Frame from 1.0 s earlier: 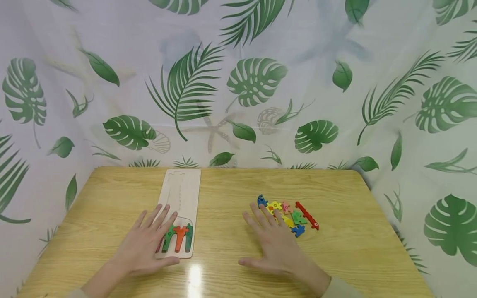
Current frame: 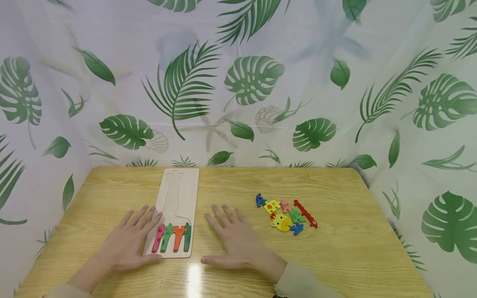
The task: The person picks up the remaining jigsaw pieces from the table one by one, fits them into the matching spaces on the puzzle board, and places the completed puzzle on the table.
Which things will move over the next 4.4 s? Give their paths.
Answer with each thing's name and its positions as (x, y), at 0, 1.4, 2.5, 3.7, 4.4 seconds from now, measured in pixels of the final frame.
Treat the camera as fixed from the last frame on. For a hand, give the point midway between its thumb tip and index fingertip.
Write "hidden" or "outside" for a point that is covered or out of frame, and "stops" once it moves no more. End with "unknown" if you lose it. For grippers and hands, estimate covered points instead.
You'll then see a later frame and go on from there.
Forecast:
wooden giraffe puzzle board: (177, 210) (176, 211) (182, 212) (193, 214) hidden
left hand: (177, 227) (175, 227) (182, 229) (193, 231) unknown

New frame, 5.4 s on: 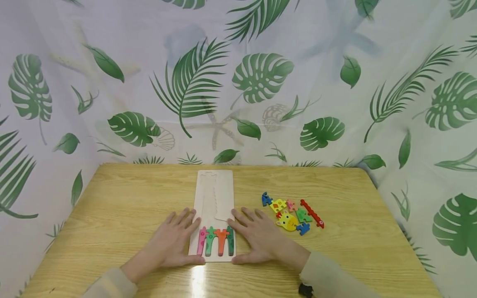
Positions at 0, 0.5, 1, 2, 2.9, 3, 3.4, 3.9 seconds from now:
wooden giraffe puzzle board: (213, 214) (220, 215) (225, 217) (232, 223) stops
left hand: (214, 230) (219, 232) (222, 234) (229, 239) unknown

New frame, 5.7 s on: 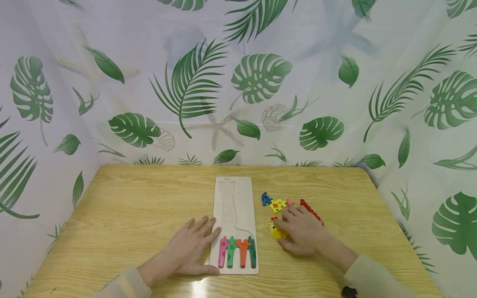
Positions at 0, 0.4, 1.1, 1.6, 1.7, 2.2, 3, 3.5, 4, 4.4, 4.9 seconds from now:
yellow giraffe head piece: (277, 229) (277, 230) (278, 230) (276, 230) (276, 230) (271, 225) (255, 212) (247, 204) (239, 202) (236, 199) (231, 196)
right hand: (280, 225) (279, 225) (278, 222) (277, 222) (277, 222) (272, 216) (259, 206) (253, 200) (245, 197) (242, 195) (237, 192)

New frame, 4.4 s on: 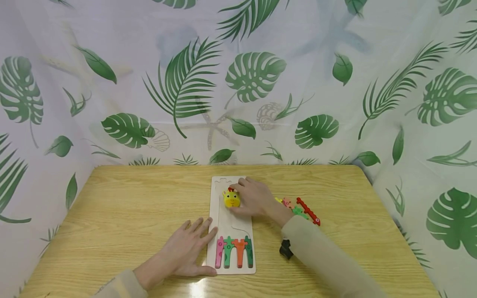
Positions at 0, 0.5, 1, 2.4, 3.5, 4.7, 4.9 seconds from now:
yellow giraffe head piece: (232, 199) (227, 196) (225, 193) (222, 187) stops
right hand: (238, 194) (234, 192) (232, 189) (229, 184) stops

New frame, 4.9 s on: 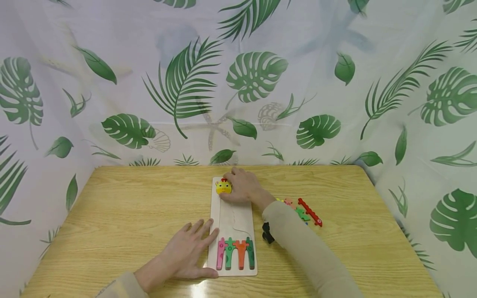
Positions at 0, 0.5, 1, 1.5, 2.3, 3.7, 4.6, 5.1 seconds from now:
right hand: (231, 183) (230, 182) (230, 183) (232, 183) (240, 187) (267, 192) (280, 199) (290, 210)

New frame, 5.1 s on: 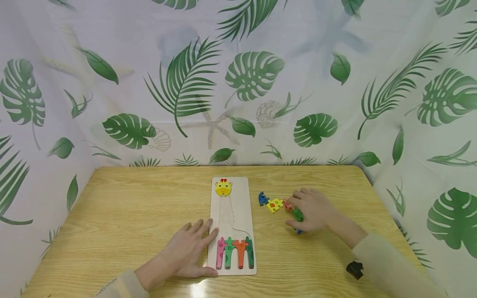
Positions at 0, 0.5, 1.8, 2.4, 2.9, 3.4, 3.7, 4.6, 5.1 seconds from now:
blue jigsaw piece: (300, 231) (300, 231) (298, 227) (293, 229) (292, 227) (288, 224) (290, 223) (290, 225) (290, 227)
right hand: (289, 207) (296, 215) (298, 223) (294, 224) (293, 224) (292, 220) stops

